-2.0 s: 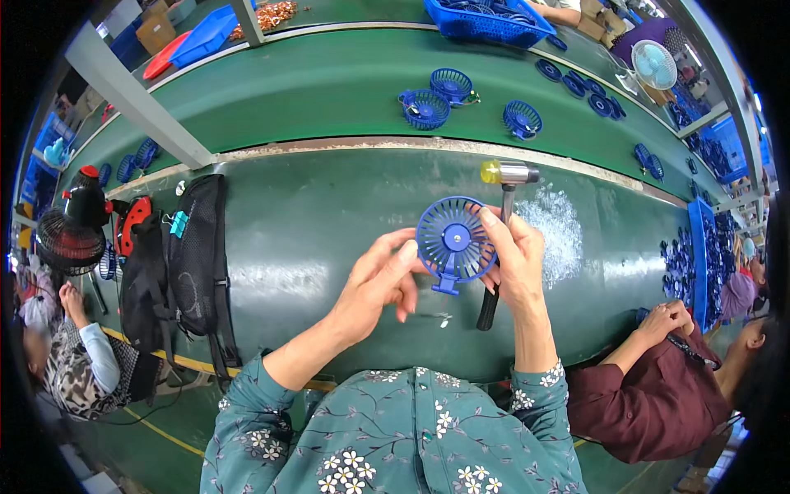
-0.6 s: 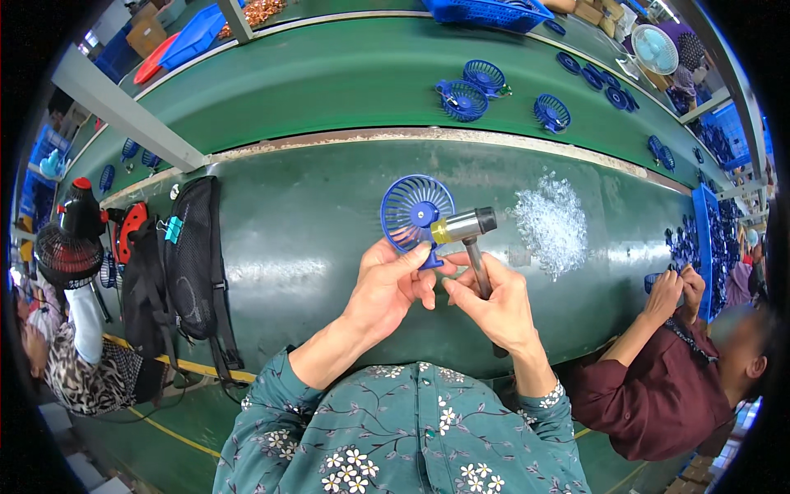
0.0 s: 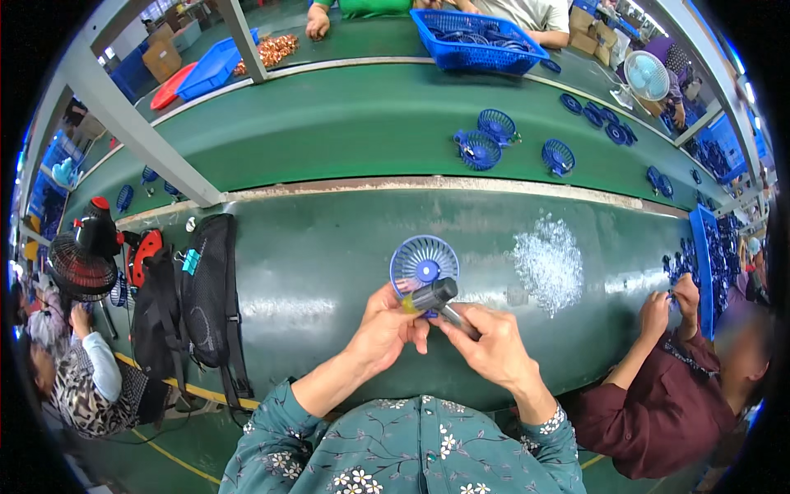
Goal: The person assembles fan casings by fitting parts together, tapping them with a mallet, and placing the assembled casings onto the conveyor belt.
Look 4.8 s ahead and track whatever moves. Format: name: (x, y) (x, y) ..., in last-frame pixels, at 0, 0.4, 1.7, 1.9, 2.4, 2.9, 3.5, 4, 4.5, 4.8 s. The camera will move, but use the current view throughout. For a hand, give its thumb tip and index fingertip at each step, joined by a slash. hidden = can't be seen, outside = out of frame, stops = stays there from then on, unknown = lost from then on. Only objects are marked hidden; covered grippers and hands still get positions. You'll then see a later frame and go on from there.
mallet with yellow and black head: (454, 316) (428, 330) (539, 280) (526, 271) (543, 269) (491, 292) (493, 294) (516, 262) (506, 275) (492, 273)
blue fan casing with wired board: (425, 268) (437, 291) (413, 319) (409, 322) (431, 320) (432, 334) (430, 331) (451, 255) (467, 139) (467, 139)
blue fan casing with wired board: (173, 188) (173, 188) (173, 188) (173, 188) (173, 188) (173, 188) (173, 188) (173, 188) (253, 156) (280, 161)
left hand: (424, 299)/(428, 288) (419, 295)/(434, 322) (416, 344)/(421, 327) (409, 334)/(407, 318) (431, 339)/(417, 294) (438, 356)/(437, 305) (442, 350)/(435, 299) (440, 261)/(424, 231) (268, 177)/(257, 168) (290, 177)/(286, 178)
right hand: (449, 327)/(449, 313) (437, 333)/(437, 321) (528, 290)/(535, 293) (524, 280)/(530, 278) (535, 281)/(541, 279) (479, 301)/(464, 311) (476, 303)/(458, 309) (491, 264)/(490, 254) (484, 280)/(478, 279) (472, 283)/(466, 282)

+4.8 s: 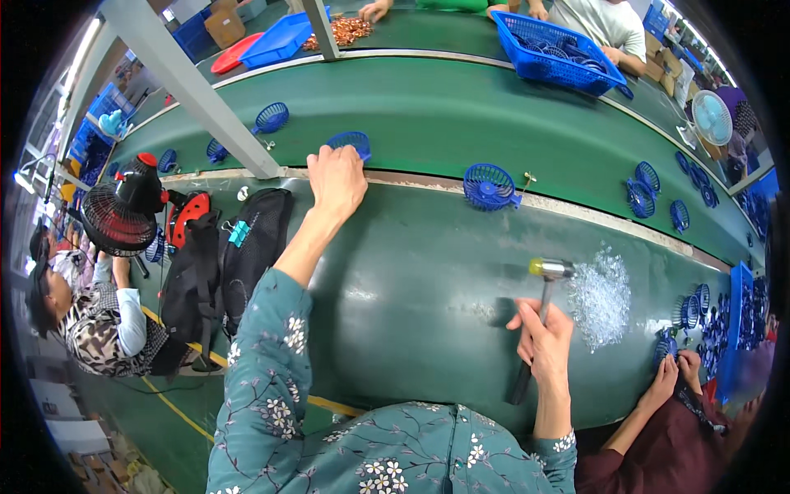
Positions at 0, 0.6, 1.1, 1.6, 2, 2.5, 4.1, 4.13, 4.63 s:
mallet with yellow and black head: (546, 300) (489, 234) (463, 268) (491, 307) (500, 310) (655, 356) (527, 295) (526, 296) (506, 331)
blue fan casing with wired board: (348, 148) (394, 273) (426, 297) (439, 279) (457, 287) (460, 277) (501, 310) (498, 308) (480, 294)
left hand: (353, 164)/(349, 165) (395, 327)/(376, 291) (402, 329)/(379, 301) (438, 299)/(456, 297) (448, 306)/(451, 297) (424, 291)/(439, 304) (479, 325)/(489, 320) (478, 323)/(488, 319) (466, 313)/(477, 313)
right hand: (524, 306)/(518, 304) (474, 233)/(474, 246) (457, 283)/(463, 283) (461, 321)/(464, 320) (474, 330)/(467, 329) (649, 359)/(660, 350) (512, 303)/(518, 293) (509, 307)/(512, 298) (485, 354)/(490, 333)

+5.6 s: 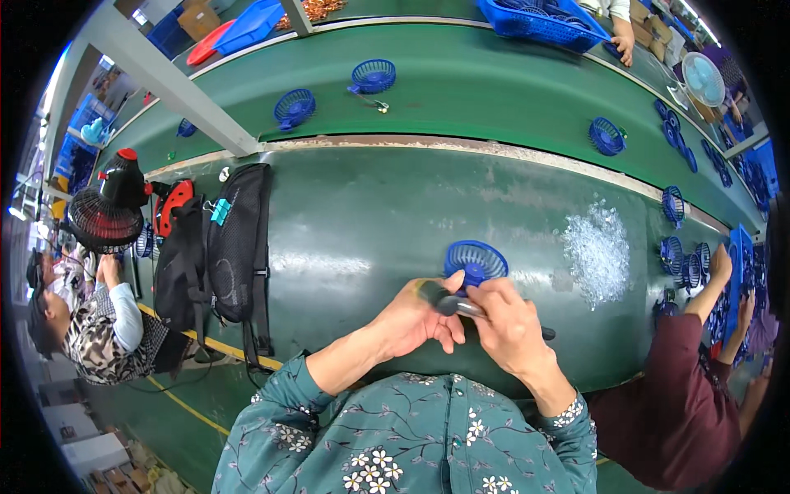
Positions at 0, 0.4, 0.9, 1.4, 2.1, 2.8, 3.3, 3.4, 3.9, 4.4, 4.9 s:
mallet with yellow and black head: (470, 309) (523, 251) (540, 298) (559, 225) (537, 274) (519, 271) (538, 269) (535, 263) (524, 268) (537, 211) (489, 218)
blue fan casing with wired board: (475, 266) (465, 287) (471, 285) (462, 287) (482, 307) (463, 309) (442, 310) (433, 293) (296, 89) stops
blue fan casing with wired board: (294, 107) (294, 107) (294, 107) (294, 107) (294, 107) (294, 107) (294, 107) (294, 107) (294, 107) (355, 175) (419, 251)
left hand: (456, 280)/(467, 295) (470, 326)/(481, 299) (467, 321)/(480, 299) (454, 324)/(468, 289) (470, 331)/(480, 277) (472, 331)/(472, 275) (472, 304)/(458, 262) (456, 292)/(449, 270) (369, 121)/(351, 104) (438, 207)/(434, 203) (459, 317)/(451, 312)
right hand: (476, 307)/(476, 295) (499, 265)/(504, 278) (541, 307)/(548, 287) (560, 234)/(565, 231) (521, 283)/(507, 286) (508, 288)/(493, 286) (513, 275)/(512, 270) (508, 272)/(507, 267) (506, 280)/(503, 275) (520, 210)/(512, 214) (479, 240)/(480, 231)

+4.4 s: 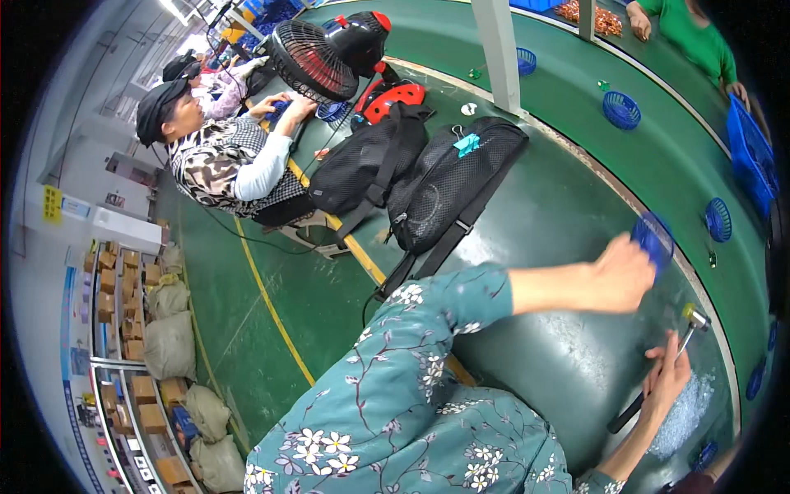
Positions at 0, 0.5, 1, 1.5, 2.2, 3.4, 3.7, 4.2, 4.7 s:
mallet with yellow and black head: (681, 346) (656, 326) (668, 338) (625, 372) (627, 378) (651, 381) (621, 399) (674, 392) (668, 392)
blue fan casing with wired board: (652, 242) (627, 325) (652, 336) (649, 324) (645, 330) (621, 374) (619, 376) (615, 380) (606, 383)
left hand: (632, 286)/(631, 280) (588, 387)/(582, 376) (627, 345)/(625, 347) (617, 337)/(623, 346) (613, 345)/(616, 346) (590, 397)/(610, 383) (589, 398)/(606, 385) (588, 387)/(604, 372) (594, 394)/(609, 378)
right hand: (674, 336)/(664, 332) (639, 336)/(642, 330) (651, 343)/(656, 341) (609, 373)/(615, 357) (611, 391)/(618, 379) (646, 387)/(657, 379) (615, 409)/(627, 396) (666, 398)/(666, 401) (664, 396)/(662, 403)

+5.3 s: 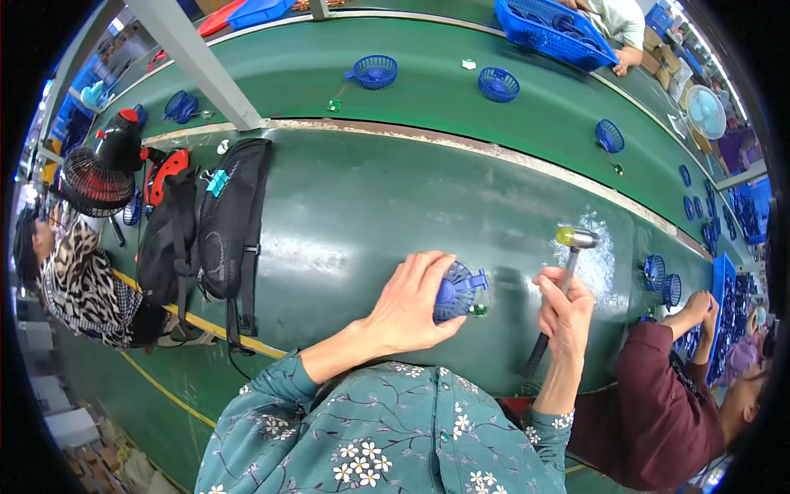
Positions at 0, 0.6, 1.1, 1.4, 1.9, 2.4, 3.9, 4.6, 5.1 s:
mallet with yellow and black head: (569, 269) (507, 267) (513, 271) (505, 284) (505, 293) (523, 277) (549, 277) (545, 278) (553, 273)
blue fan casing with wired board: (449, 291) (468, 297) (482, 295) (473, 296) (476, 291) (468, 288) (243, 127) stops
left hand: (456, 316)/(450, 256) (455, 331)/(462, 269) (458, 329)/(460, 265) (457, 326)/(456, 262) (459, 320)/(448, 256) (457, 284)/(456, 280) (403, 195)/(390, 212) (405, 194)/(390, 213) (412, 191)/(397, 210)
right hand: (544, 279)/(544, 272) (498, 274)/(484, 284) (499, 285)/(486, 281) (486, 293)/(483, 287) (486, 298)/(485, 300) (502, 278)/(505, 290) (544, 249)/(528, 274) (537, 249)/(522, 271) (544, 245)/(530, 269)

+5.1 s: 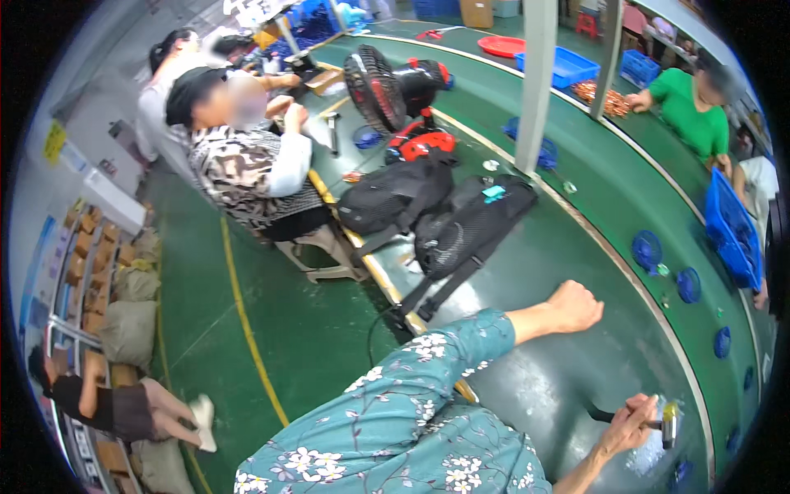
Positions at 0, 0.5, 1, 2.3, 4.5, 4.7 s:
mallet with yellow and black head: (644, 421) (638, 430) (626, 439) (649, 383) (604, 408) (634, 389)
blue fan casing with wired board: (544, 153) (544, 153) (566, 162) (665, 363) (624, 363) (619, 365)
left hand: (597, 309)/(577, 314) (595, 311)/(576, 314) (576, 187)/(561, 166) (604, 360)/(601, 368) (592, 368)/(576, 390) (574, 401)/(580, 391)
right hand: (653, 399)/(634, 410) (650, 406)/(628, 416) (639, 414)/(618, 424) (639, 373)/(636, 366) (595, 398)/(603, 395) (614, 386)/(608, 394)

